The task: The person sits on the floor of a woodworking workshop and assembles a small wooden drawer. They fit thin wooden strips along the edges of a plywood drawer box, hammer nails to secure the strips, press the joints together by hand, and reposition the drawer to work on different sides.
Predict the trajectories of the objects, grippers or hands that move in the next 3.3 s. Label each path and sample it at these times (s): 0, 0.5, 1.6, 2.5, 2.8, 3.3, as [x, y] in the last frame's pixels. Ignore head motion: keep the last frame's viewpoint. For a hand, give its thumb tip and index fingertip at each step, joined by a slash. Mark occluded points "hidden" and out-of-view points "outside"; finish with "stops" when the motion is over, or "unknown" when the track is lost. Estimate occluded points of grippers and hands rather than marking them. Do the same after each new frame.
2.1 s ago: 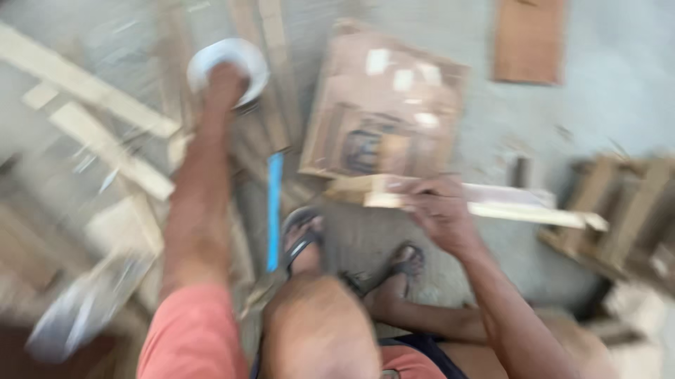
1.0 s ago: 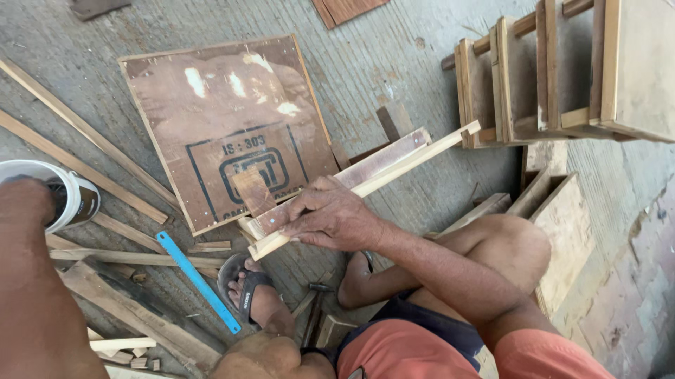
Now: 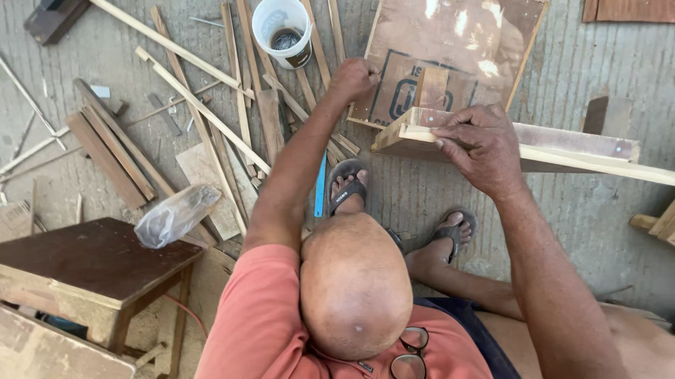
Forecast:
plywood drawer box with pale edge strip: [512, 153] [514, 150] [511, 155] [505, 157] [484, 150] [441, 148]
small metal nail: hidden hidden [431, 117] [433, 116] [443, 110] hidden
left hand: [380, 73]/[379, 70] [391, 87]/[389, 92] [424, 133]/[430, 119] [429, 132]/[434, 120] [403, 116]/[403, 98] [326, 212]/[322, 207]
right hand: [438, 144]/[436, 132] [435, 141]/[435, 131] [442, 125]/[449, 120] [438, 125]/[441, 119] [463, 129]/[460, 125] [464, 128]/[464, 120]

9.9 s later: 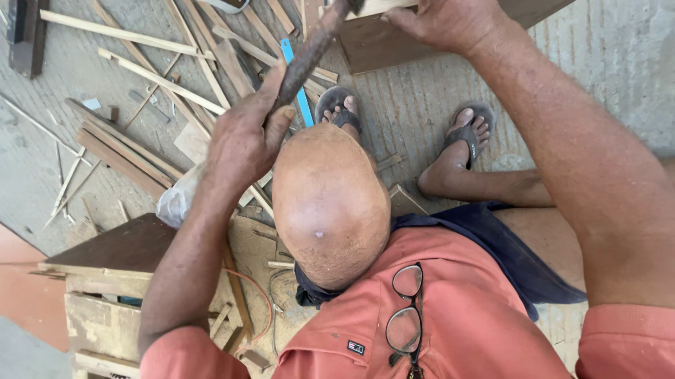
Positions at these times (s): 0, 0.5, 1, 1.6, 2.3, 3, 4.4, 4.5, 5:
plywood drawer box with pale edge strip: hidden hidden [445, 18] outside outside outside [458, 7] [458, 7] [459, 1]
hammer with dark wooden handle: [308, 58] [263, 52] [201, 47] [282, 70] [289, 132] stops
left hand: [281, 109]/[256, 64] [264, 115]/[239, 65] [259, 102]/[218, 45] [283, 130]/[270, 106] [263, 1]/outside outside [352, 85]/[354, 89] [337, 104]/[340, 105] [334, 182]/[333, 179]

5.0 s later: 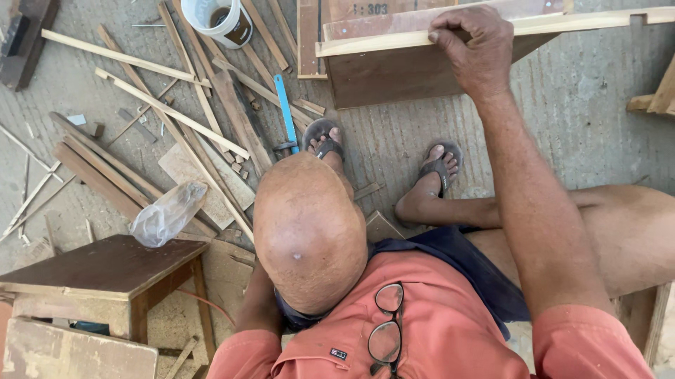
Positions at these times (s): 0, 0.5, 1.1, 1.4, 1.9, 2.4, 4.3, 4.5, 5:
plywood drawer box with pale edge strip: [432, 53] [431, 53] [433, 56] [427, 56] [427, 57] [428, 57] hidden [415, 63] [415, 66]
hammer with dark wooden handle: [289, 149] [285, 126] [276, 72] [379, 65] [385, 72] [382, 67] [345, 78] stops
left hand: [317, 207]/[317, 204] [289, 210]/[286, 203] [284, 139]/[282, 134] [375, 152]/[363, 104] [371, 150]/[356, 101] [365, 145]/[347, 96] [341, 148]/[325, 107] [341, 149]/[325, 107] [348, 154]/[334, 112]
right hand: [434, 34]/[437, 27] [428, 32]/[433, 16] [417, 32]/[431, 2] [415, 36]/[433, 7] [414, 38]/outside [408, 38]/outside unknown

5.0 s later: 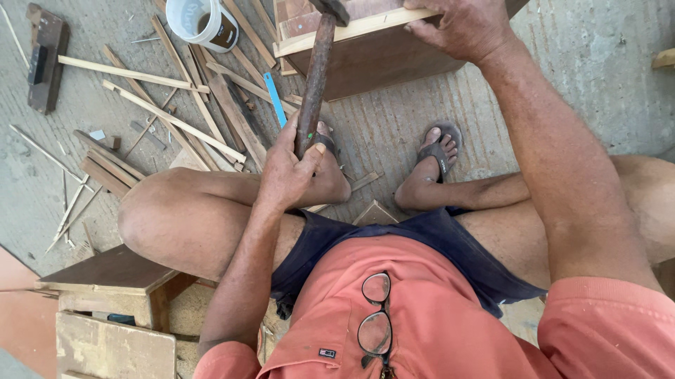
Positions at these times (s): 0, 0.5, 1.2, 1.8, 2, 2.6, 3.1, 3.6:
plywood drawer box with pale edge strip: [390, 47] [388, 40] [396, 43] [395, 42] [392, 41] [393, 37] [403, 39] [403, 36]
hammer with dark wooden handle: [317, 74] [352, 59] [328, 81] [316, 39] [319, 60] [345, 78] [362, 166] [357, 158]
left hand: [320, 146]/[304, 105] [329, 142]/[310, 92] [319, 154]/[295, 98] [304, 133]/[282, 85] [306, 146]/[282, 93] [315, 149]/[306, 112] [360, 189]/[354, 166] [352, 177]/[355, 166]
right hand: [413, 28]/[417, 8] [408, 29]/[409, 10] [406, 28]/[408, 14] [401, 29]/[404, 10] [401, 31]/[404, 17] [399, 29]/[401, 12] [369, 21]/outside [380, 20]/[374, 11]

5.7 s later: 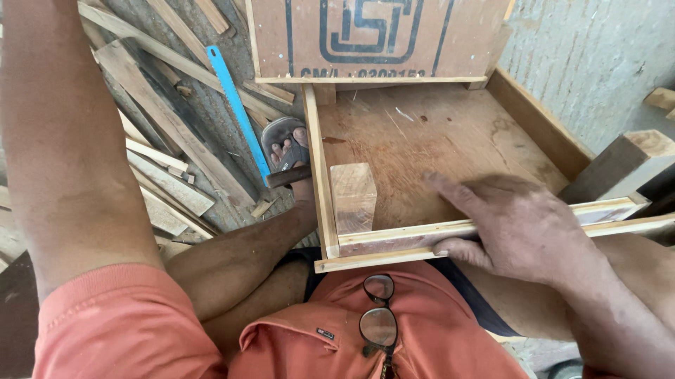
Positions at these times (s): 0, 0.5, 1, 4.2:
plywood drawer box with pale edge strip: [454, 168] [451, 168] [499, 191] [478, 194]
right hand: [433, 249]/[433, 171] [437, 223]/[451, 167] [480, 164]/[494, 160] unknown

